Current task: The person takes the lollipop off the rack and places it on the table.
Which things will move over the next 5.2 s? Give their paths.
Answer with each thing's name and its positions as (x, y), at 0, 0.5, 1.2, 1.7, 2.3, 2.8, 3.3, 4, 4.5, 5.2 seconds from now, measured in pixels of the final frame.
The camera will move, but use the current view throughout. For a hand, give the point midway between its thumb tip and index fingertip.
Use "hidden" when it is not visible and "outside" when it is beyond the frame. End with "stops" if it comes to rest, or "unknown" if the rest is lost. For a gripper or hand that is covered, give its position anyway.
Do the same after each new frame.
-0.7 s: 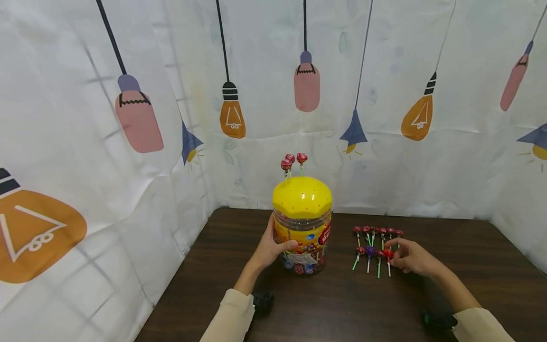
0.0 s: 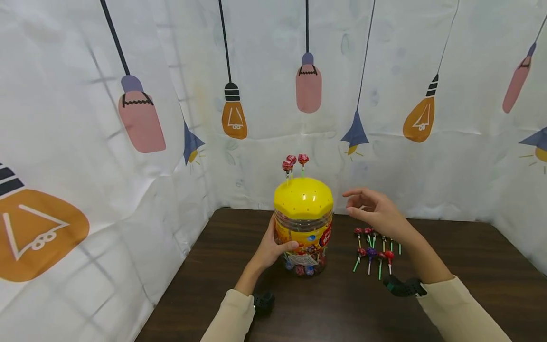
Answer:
red lollipop with green stick: (303, 161) (303, 161) (303, 160) (310, 152) (326, 167) (343, 180) (365, 195) (391, 221) (396, 239) (400, 251)
right hand: (339, 204) (304, 166) (294, 159) (299, 151) (317, 166) (334, 179) (356, 195) (383, 222) (390, 241) (393, 252)

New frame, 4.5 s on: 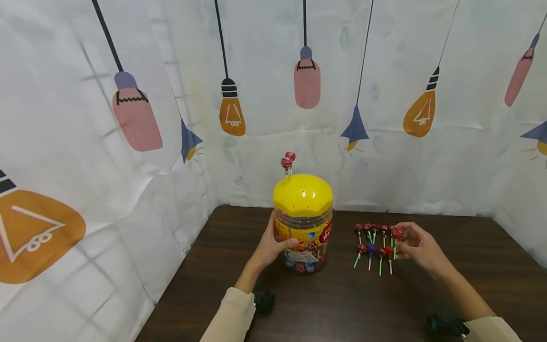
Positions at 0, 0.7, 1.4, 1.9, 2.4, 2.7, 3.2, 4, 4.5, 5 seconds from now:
red lollipop with green stick: (397, 236) (400, 247) (399, 250) stops
right hand: (390, 238) (393, 249) (391, 253) (393, 256) (385, 226) (355, 204) (309, 174) (282, 159) (282, 158) (289, 151)

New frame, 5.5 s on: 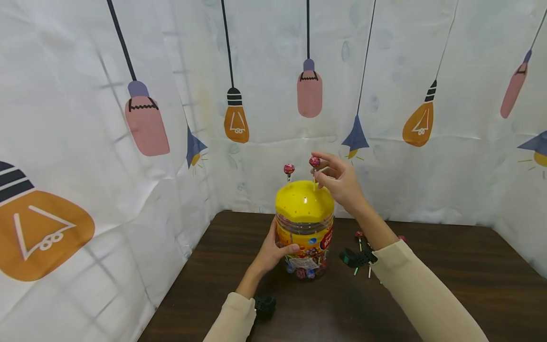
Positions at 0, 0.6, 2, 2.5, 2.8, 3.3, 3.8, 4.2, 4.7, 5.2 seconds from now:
pink-red lollipop with pale yellow stick: (315, 164) (335, 182) (401, 220) (407, 228) (405, 237) (410, 248) (408, 253) (407, 256) (407, 258) (406, 261)
right hand: (305, 163) (326, 182) (394, 220) (399, 229) (398, 237) (402, 249) (401, 254) (401, 258) (400, 261) (399, 263)

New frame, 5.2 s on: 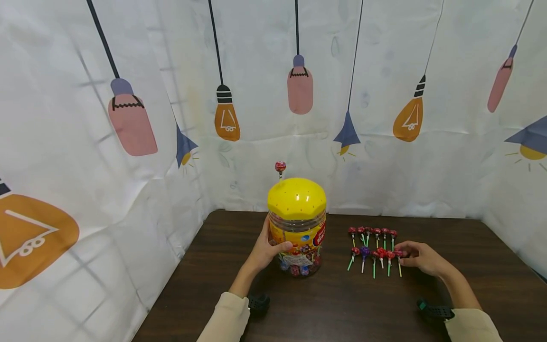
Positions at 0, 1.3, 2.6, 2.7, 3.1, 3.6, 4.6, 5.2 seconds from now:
dark red lollipop with yellow stick: (280, 168) (280, 168) (279, 165) (280, 160) (296, 159) (329, 176) (388, 200) (400, 212)
right hand: (392, 258) (327, 200) (268, 165) (269, 160) (288, 158) (321, 178) (383, 200) (393, 214)

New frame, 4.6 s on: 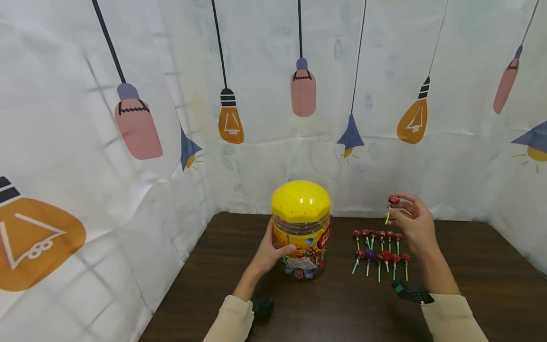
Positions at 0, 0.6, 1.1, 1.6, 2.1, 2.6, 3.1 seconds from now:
dark red lollipop with yellow stick: (392, 202) (404, 215) (409, 226) (407, 234) stops
right hand: (387, 203) (398, 216) (402, 227) (402, 237) stops

